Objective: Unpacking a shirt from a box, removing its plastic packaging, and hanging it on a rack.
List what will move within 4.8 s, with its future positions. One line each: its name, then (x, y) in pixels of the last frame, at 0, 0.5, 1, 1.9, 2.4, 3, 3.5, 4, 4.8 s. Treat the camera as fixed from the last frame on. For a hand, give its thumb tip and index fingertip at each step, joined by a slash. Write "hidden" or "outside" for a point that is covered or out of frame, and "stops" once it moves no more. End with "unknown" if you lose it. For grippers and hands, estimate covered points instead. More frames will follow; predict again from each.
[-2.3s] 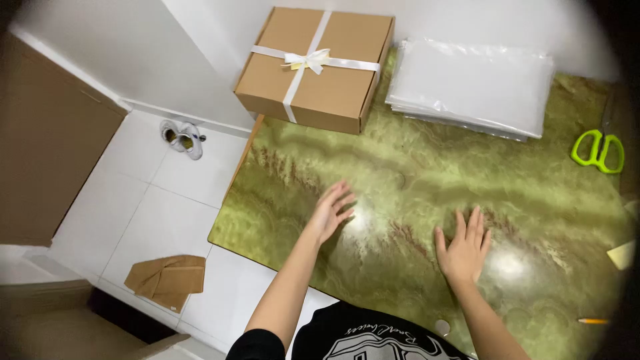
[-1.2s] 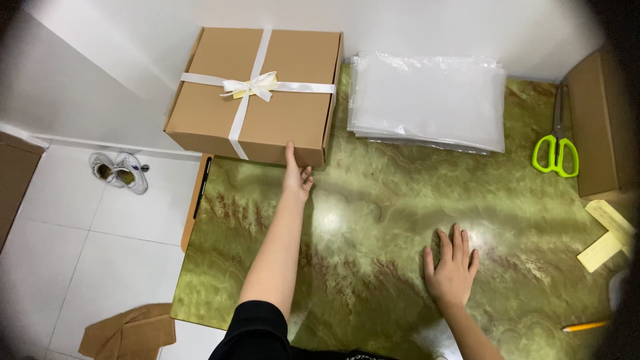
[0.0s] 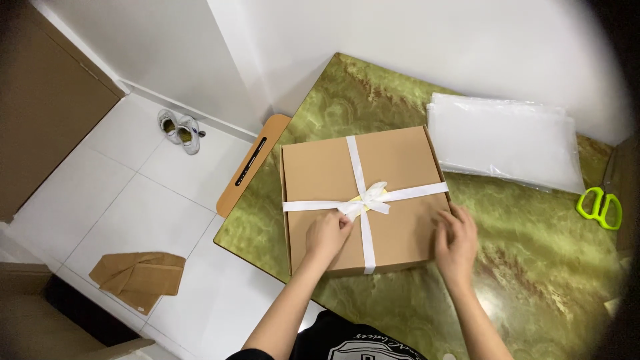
white ribbon: (366, 201) (364, 202) (363, 203) (354, 209) (355, 209) (355, 199) (355, 199) (355, 199) (358, 205)
yellow paper tag: (364, 205) (362, 207) (366, 202) (348, 235) (361, 252) (544, 355) outside outside hidden
left hand: (349, 227)/(347, 228) (350, 225)/(351, 213) (347, 219)/(351, 218) (330, 248)/(327, 248) (351, 258)/(332, 231) (518, 340)/(516, 339) outside (485, 311)/(486, 308) (360, 254)/(345, 244)
right hand: (441, 222)/(438, 210) (377, 238)/(375, 224) (376, 237)/(374, 224) (373, 236)/(371, 226) (384, 244)/(385, 236) outside/(549, 356) outside outside (369, 220)/(373, 206)

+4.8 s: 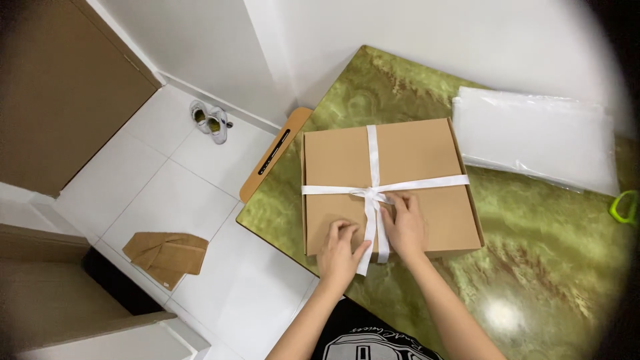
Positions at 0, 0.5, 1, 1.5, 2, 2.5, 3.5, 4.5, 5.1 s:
brown cardboard box: (388, 190) (388, 190) (388, 190) (388, 190) (388, 190) (388, 190) (393, 187) (390, 173) (395, 173)
white ribbon: (372, 194) (380, 200) (385, 192) (384, 196) (431, 185) (431, 183) (392, 184) (388, 165) (390, 159)
left hand: (370, 242)/(357, 231) (412, 252)/(404, 248) (338, 192)/(340, 211) (355, 199)/(361, 202) (402, 181)/(403, 176) (423, 129)/(412, 121) (306, 170)/(292, 169) (334, 206)/(322, 217) (355, 218)/(344, 226)
right hand: (382, 210)/(387, 196) (425, 205)/(425, 201) (497, 216)/(525, 205) (376, 237)/(376, 231) (574, 234)/(587, 225) (419, 225)/(420, 208) (446, 229)/(476, 216) (431, 213)/(422, 231) (423, 201)/(419, 214)

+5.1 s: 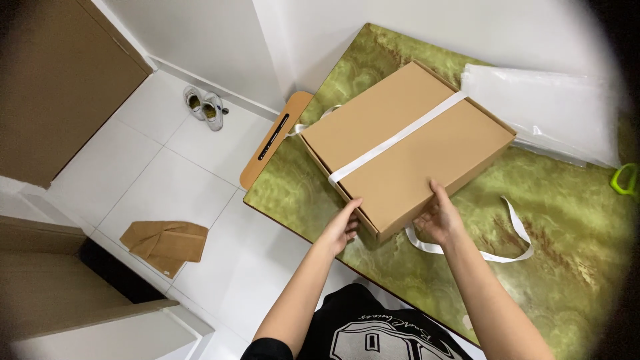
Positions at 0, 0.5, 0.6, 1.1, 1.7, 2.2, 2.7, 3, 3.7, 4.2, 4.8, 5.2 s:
brown cardboard box: (405, 150) (446, 190) (468, 209) (526, 158) (432, 63) (391, 53) outside stops
white ribbon: (398, 137) (333, 159) (329, 163) (346, 183) (348, 180) (350, 184) (325, 291) (330, 336) outside outside outside outside
left hand: (364, 197)/(351, 206) (303, 180)/(305, 180) (286, 176)/(298, 183) (287, 166)/(290, 167) (338, 151)/(332, 146) (345, 190)/(332, 171) (257, 307)/(233, 305) outside outside outside outside outside
right hand: (432, 178)/(426, 192) (514, 208)/(504, 208) (560, 221)/(539, 221) (600, 203)/(576, 187) (463, 98)/(462, 124) (421, 112)/(414, 144) (329, 280)/(321, 278) (380, 280)/(374, 274) outside outside outside outside

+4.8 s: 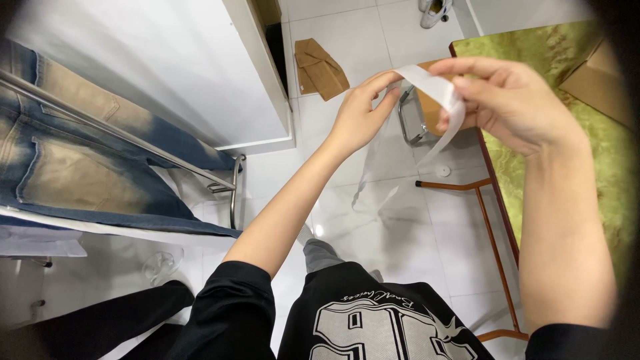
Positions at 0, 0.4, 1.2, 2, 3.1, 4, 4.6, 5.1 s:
white ribbon: (440, 95) (437, 110) (403, 151) (436, 162) (476, 133) (441, 154) outside outside
left hand: (394, 90)/(412, 76) (403, 100)/(401, 115) (417, 75)/(450, 75) (358, 124)/(387, 127) (437, 198)/(440, 209) (485, 107)/(505, 113) outside outside
right hand: (454, 86)/(430, 75) (438, 98)/(414, 97) (429, 148)/(381, 157) (445, 171)/(435, 159) (491, 96)/(504, 58) (434, 186)/(404, 192) outside/(636, 175) outside

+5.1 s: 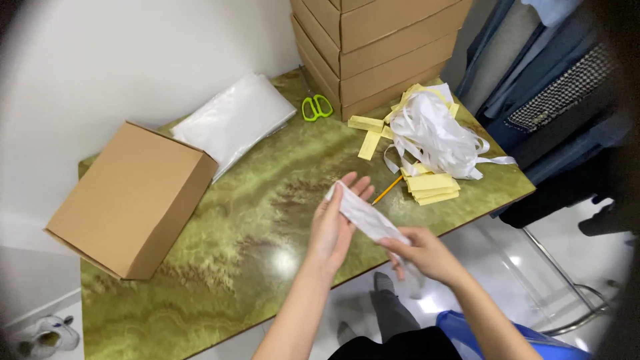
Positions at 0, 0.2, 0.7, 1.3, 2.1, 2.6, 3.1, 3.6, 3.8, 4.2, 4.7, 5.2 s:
brown cardboard box: (135, 200) (135, 200) (135, 200) (135, 200) (135, 200) (136, 184) (118, 196) (134, 229) (124, 224) (157, 213) (157, 219) (157, 219)
white ribbon: (368, 220) (425, 186) (428, 137) (433, 127) hidden hidden hidden hidden hidden hidden hidden hidden
tie-dye shirt in clear plastic bag: hidden hidden hidden hidden hidden hidden hidden (155, 240) (155, 240) (155, 240) (166, 241) (170, 242)
left hand: (340, 184)/(355, 173) (395, 153)/(408, 148) (371, 117)/(368, 123) (290, 205)/(289, 203) (161, 304)/(170, 302) (164, 269)/(173, 263) (192, 260)/(197, 252) (211, 267)/(200, 258) (196, 267)/(184, 265) (184, 284)/(150, 284) (165, 301)/(137, 284) (187, 277)/(190, 276)
right hand: (382, 242)/(388, 254) (434, 208)/(437, 219) (435, 131)/(438, 130) (391, 131)/(391, 126) (208, 190)/(209, 193) (203, 180)/(208, 194) (180, 201)/(184, 204) (105, 160)/(98, 157) (61, 163)/(50, 135) (172, 214)/(177, 206) (249, 239)/(230, 209) (257, 230)/(228, 218)

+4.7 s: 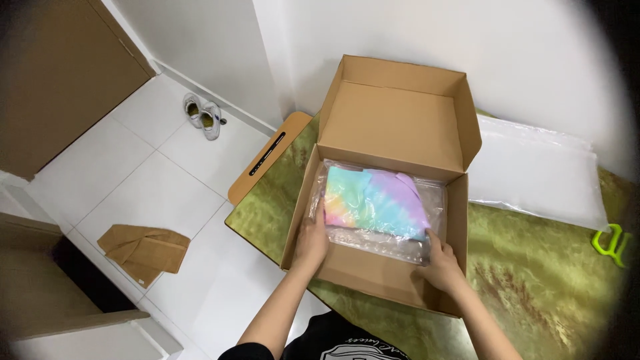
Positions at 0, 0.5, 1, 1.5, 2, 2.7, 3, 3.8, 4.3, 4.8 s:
tie-dye shirt in clear plastic bag: (376, 205) (372, 204) (371, 202) (380, 243) (376, 276) (396, 359) outside outside outside outside
left hand: (320, 234)/(319, 200) (346, 236)/(345, 234) (339, 243)/(345, 228) (336, 207)/(346, 194) (441, 331)/(442, 300) outside outside outside outside outside
right hand: (414, 271)/(427, 230) (424, 269)/(417, 234) (428, 253)/(423, 230) (494, 234)/(503, 227) (508, 332)/(510, 329) outside outside outside outside outside

